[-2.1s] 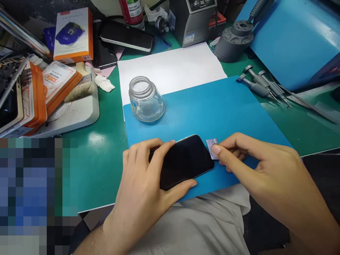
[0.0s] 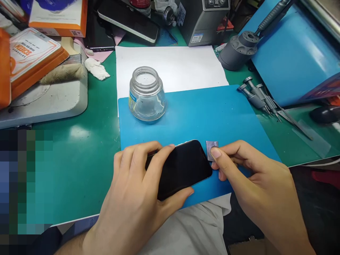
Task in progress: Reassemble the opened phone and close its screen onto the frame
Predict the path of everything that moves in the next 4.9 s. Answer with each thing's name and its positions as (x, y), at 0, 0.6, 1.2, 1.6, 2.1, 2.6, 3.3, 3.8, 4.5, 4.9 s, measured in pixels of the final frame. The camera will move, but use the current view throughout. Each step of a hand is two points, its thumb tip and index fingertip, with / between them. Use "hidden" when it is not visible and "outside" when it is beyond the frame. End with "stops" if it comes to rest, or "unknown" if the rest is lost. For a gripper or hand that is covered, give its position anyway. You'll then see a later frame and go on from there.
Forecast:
pale green phone with black screen: (176, 170) (179, 170) (180, 168) (178, 170) (177, 169) (177, 168) (177, 168) (183, 168) (192, 166) (196, 166)
small metal razor blade: (212, 150) (210, 144) (210, 145) (207, 144) (206, 147) (208, 151) (209, 152) (208, 153) (204, 154) (203, 154)
left hand: (183, 176)/(172, 146) (180, 179)/(173, 147) (182, 177)/(173, 148) (181, 178)/(172, 146) (185, 179)/(172, 146) (183, 174)/(171, 146) (184, 178)/(173, 146) (193, 182)/(187, 144) (203, 170)/(202, 140) (197, 172)/(206, 141)
right hand: (213, 148)/(217, 164) (215, 142)/(216, 159) (213, 146)/(215, 160) (210, 148)/(216, 164) (212, 147)/(225, 167) (207, 147)/(218, 171) (211, 148)/(225, 169) (214, 154)/(220, 165) (217, 156)/(221, 167) (216, 157)/(220, 166)

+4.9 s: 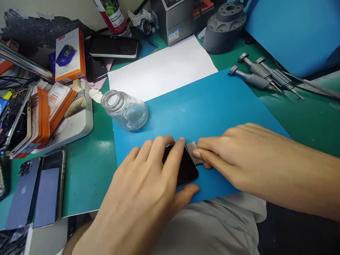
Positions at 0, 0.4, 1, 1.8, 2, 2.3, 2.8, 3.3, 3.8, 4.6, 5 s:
pale green phone with black screen: (178, 166) (180, 168) (180, 167) (186, 170) (186, 171) (186, 170) (179, 153) (166, 159) (161, 183) (159, 188) (152, 180)
small metal razor blade: (194, 152) (194, 152) (196, 153) (202, 152) (204, 154) (206, 152) (201, 127) (214, 119) (213, 118) (194, 123) (131, 149)
left hand: (183, 173)/(183, 140) (181, 170)/(184, 144) (184, 169)/(185, 146) (192, 172)/(189, 142) (195, 175)/(191, 141) (196, 173)/(190, 139) (188, 156)/(179, 132) (174, 135)/(157, 132) (142, 172)/(146, 143) (135, 189)/(146, 146) (156, 203)/(124, 154)
right hand: (207, 154)/(214, 165) (195, 151)/(216, 174) (195, 161)/(228, 179) (203, 163)/(226, 172) (203, 163)/(228, 172) (205, 169)/(226, 172) (193, 135)/(210, 149) (209, 119)/(215, 142) (213, 121)/(211, 140) (209, 125)/(199, 119) (137, 149)/(134, 147)

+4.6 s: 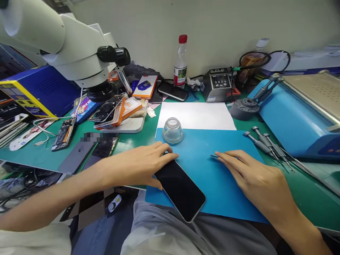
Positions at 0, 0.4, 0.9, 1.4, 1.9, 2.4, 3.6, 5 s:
pale green phone with black screen: (180, 188) (179, 179) (174, 177) (174, 177) (178, 176) (178, 177) (208, 181) (226, 189)
small metal razor blade: (215, 156) (173, 155) (164, 158) (165, 158) (165, 158) (167, 158) hidden hidden
left hand: (159, 183)/(180, 157) (173, 199)/(167, 155) (167, 195)/(160, 159) (168, 195)/(161, 161) (167, 196)/(161, 161) (165, 194)/(163, 160) (216, 220)/(213, 151) (237, 225)/(236, 160)
right hand: (225, 160)/(218, 155) (178, 156)/(175, 154) (169, 158)/(166, 157) (170, 162)/(170, 163) (164, 152)/(166, 158) (166, 151)/(166, 154) (211, 199)/(211, 151) (246, 206)/(228, 155)

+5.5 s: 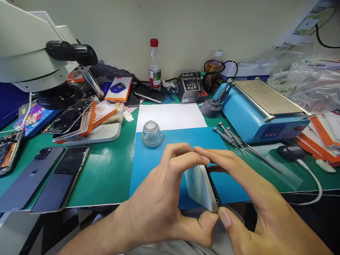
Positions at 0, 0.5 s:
left hand: (207, 210)/(211, 159) (225, 217)/(216, 168)
right hand: (223, 199)/(201, 154) (220, 211)/(198, 155)

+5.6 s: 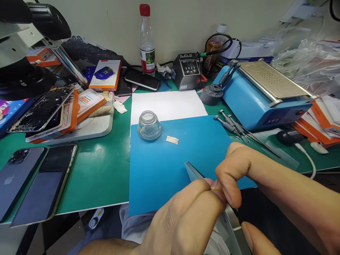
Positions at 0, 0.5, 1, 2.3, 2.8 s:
pale green phone with black screen: hidden (209, 206) (178, 193) (188, 195) (190, 194)

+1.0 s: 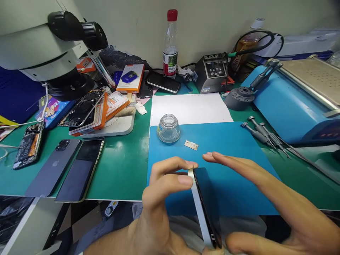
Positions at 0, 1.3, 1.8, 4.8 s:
pale green phone with black screen: (205, 209) (215, 213) (217, 212) (203, 181)
left hand: outside/(192, 183) (229, 239)/(203, 178) (236, 244)/(220, 180) (199, 153)/(199, 157)
right hand: (220, 219)/(215, 159) (219, 221)/(210, 170) (223, 227)/(221, 171) unknown

